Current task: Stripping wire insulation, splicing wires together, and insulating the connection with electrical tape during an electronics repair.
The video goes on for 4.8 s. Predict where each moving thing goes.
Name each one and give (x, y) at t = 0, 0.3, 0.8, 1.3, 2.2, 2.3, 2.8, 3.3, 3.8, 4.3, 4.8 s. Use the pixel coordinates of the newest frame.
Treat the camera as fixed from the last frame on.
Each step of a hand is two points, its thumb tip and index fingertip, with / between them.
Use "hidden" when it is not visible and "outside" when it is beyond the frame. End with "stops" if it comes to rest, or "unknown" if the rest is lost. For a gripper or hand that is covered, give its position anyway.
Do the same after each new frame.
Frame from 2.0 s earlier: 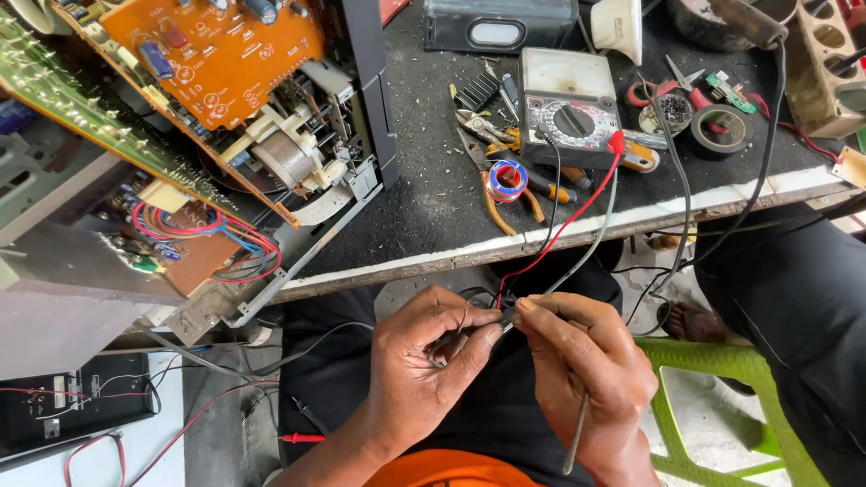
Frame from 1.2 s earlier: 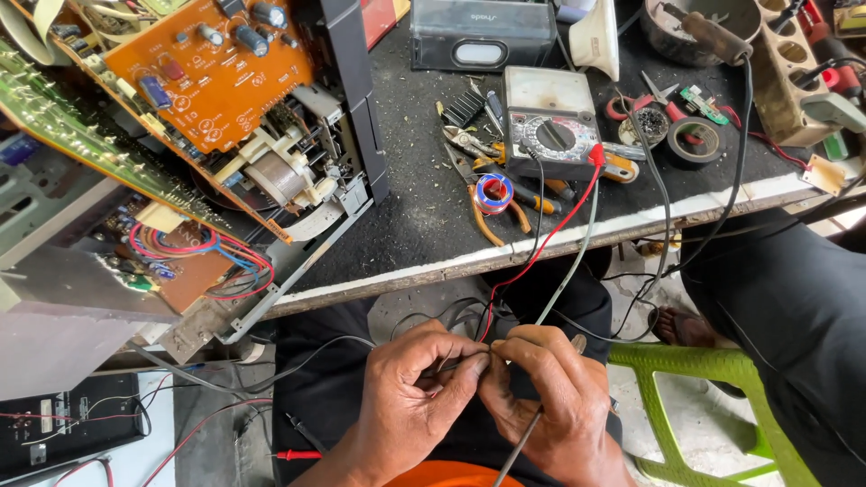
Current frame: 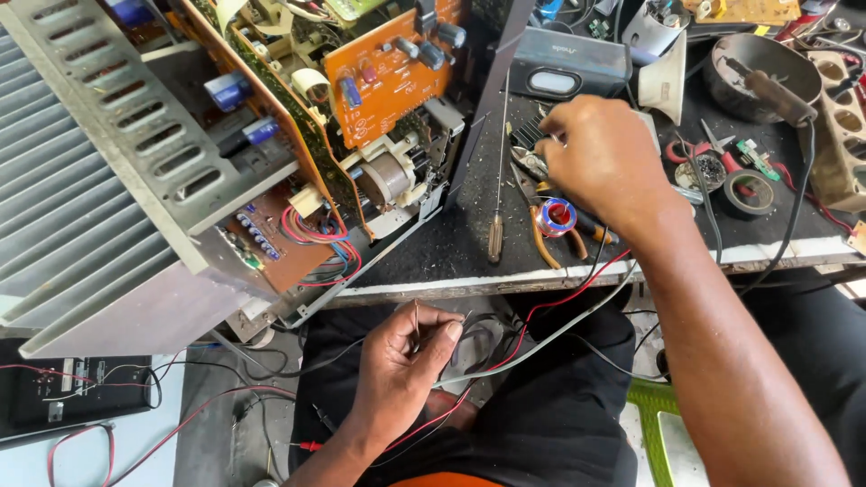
grey cable: (474, 375) (466, 374) (471, 363) (472, 363) (503, 356) (504, 357) (522, 347) (521, 348) (514, 366) (501, 350) (508, 357)
orange and grey cutting pliers: (562, 196) (551, 186) (561, 126) (600, 330) (525, 407) (526, 405) (524, 406) (527, 403) (522, 377) (524, 393) (515, 402)
left hand: (455, 329)/(460, 328) (459, 322)/(462, 323) (458, 304)/(462, 310) (460, 325)/(465, 320) (486, 347)/(493, 340) (490, 351)/(495, 344) (499, 357)/(500, 357) (495, 356)/(496, 358) (493, 361)/(492, 370) (476, 351)/(453, 378) (477, 378)/(465, 409)
right hand: (546, 145)/(546, 132) (516, 178)/(551, 173) (573, 73)/(578, 68) (597, 304)/(606, 243) (507, 430)/(498, 403) (509, 429)/(500, 398) (507, 431)/(509, 400) (507, 419)/(515, 406) (509, 384)/(537, 405) (508, 417)/(505, 404) (497, 425)/(504, 411)

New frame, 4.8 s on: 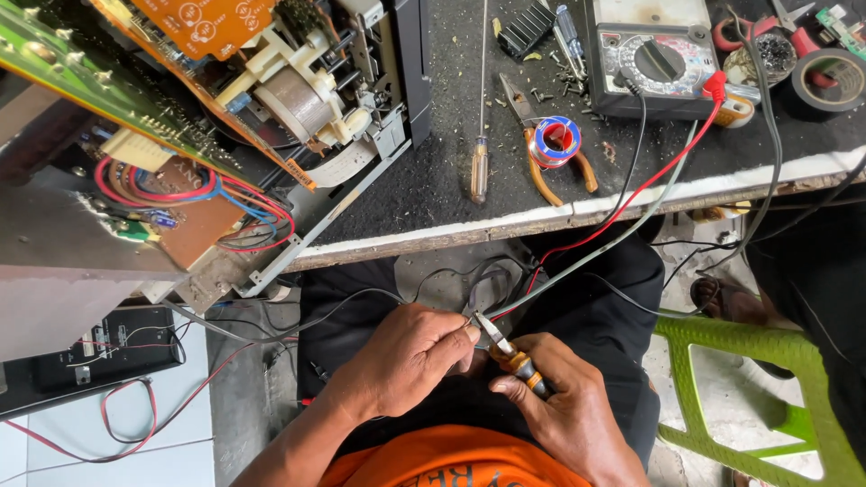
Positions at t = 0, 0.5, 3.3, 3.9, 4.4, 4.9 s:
grey cable: (503, 313) (502, 313) (514, 325) (475, 332) (501, 316) (498, 316)
orange and grey cutting pliers: (514, 360) (513, 360) (523, 84) stops
small yellow lighter: hidden hidden outside (509, 338) (542, 342) (528, 353)
left hand: (467, 337)/(456, 371) (464, 341)/(456, 376) (449, 371)/(463, 369) (453, 320)/(446, 318) (487, 341)/(479, 332) (486, 333)/(476, 329)
right hand: (493, 387)/(503, 369) (493, 387)/(505, 373) outside (511, 356)/(514, 312) (504, 337)/(505, 323) (498, 330)/(498, 332)

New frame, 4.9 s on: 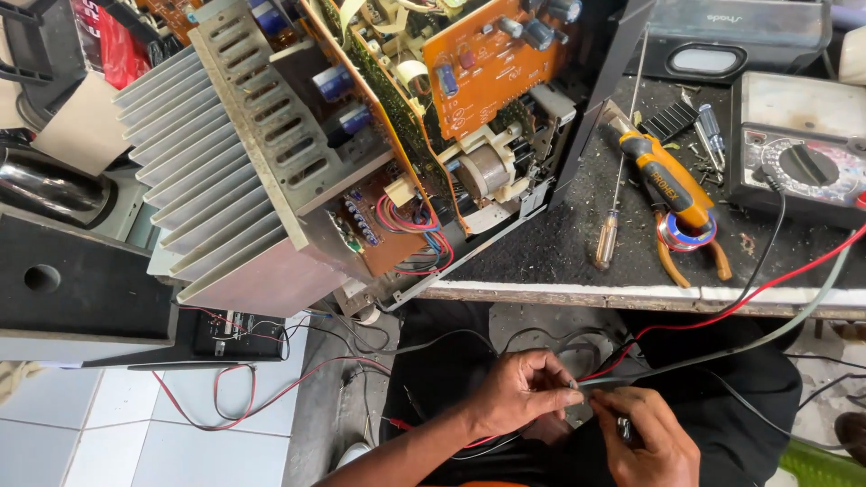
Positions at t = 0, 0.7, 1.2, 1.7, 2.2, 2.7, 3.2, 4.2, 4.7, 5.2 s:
grey cable: (595, 383) (599, 380) (574, 380) (537, 371) (533, 357) (535, 358) (532, 350) (530, 353) stops
small yellow lighter: (625, 429) (636, 409) (709, 399) (579, 324) hidden hidden hidden hidden hidden hidden
left hand: (580, 398)/(568, 392) (591, 389)/(576, 384) (556, 355)/(548, 349) (525, 320)/(517, 319) (530, 310)/(523, 312) (529, 308)/(522, 312) (523, 303)/(511, 306) (522, 304)/(514, 307) (530, 303)/(527, 297) (529, 308)/(525, 301)
right hand: (595, 397)/(595, 399) (644, 381)/(628, 379) (666, 372)/(681, 361) (571, 319)/(566, 330) (565, 306)/(543, 321) (553, 306)/(533, 324) (540, 305)/(532, 306) (554, 294)/(542, 321) (555, 294)/(542, 321) (559, 293)/(550, 321)

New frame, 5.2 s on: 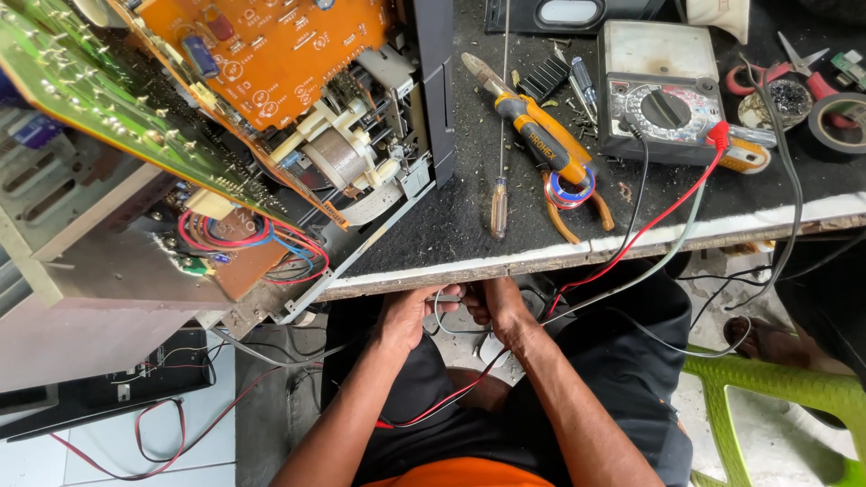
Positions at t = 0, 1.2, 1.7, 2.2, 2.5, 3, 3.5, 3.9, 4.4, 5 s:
right hand: (477, 262)/(472, 291) (478, 267)/(469, 294) (478, 266)/(468, 294) (478, 269)/(467, 296) (479, 267)/(467, 296) (479, 267)/(469, 295) (479, 270)/(468, 296) (478, 269)/(468, 296) (479, 264)/(470, 293) (465, 287)/(482, 289)

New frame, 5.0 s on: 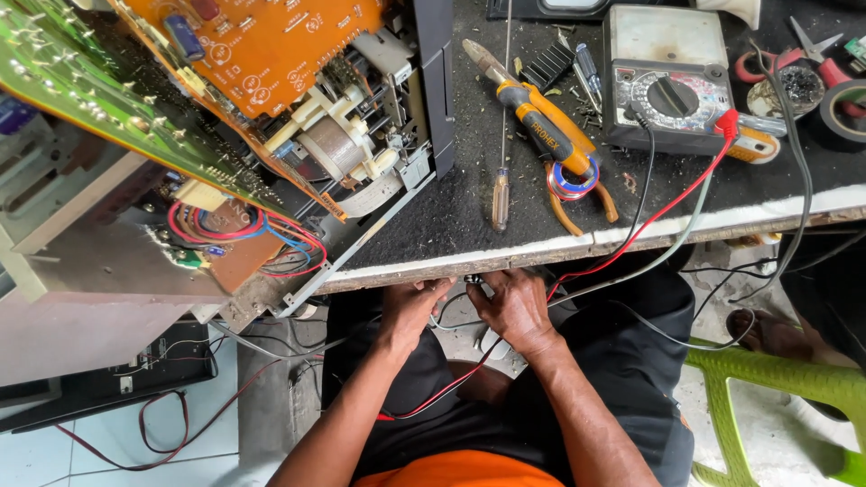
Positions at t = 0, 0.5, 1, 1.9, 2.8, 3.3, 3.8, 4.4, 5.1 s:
left hand: (453, 281)/(445, 276) (452, 294)/(444, 292) (458, 288)/(460, 284) (451, 283)/(454, 286) (467, 281)/(464, 280) (469, 278)/(468, 282) (471, 278)/(470, 284) (470, 278)/(470, 283) (463, 269)/(460, 265)
right hand: (468, 283)/(485, 285) (500, 252)/(516, 269) (472, 287)/(501, 304) (492, 272)/(478, 287) (483, 277)/(467, 295) (484, 267)/(472, 293) (485, 269)/(469, 296) (486, 268)/(470, 294) (481, 255)/(469, 284)

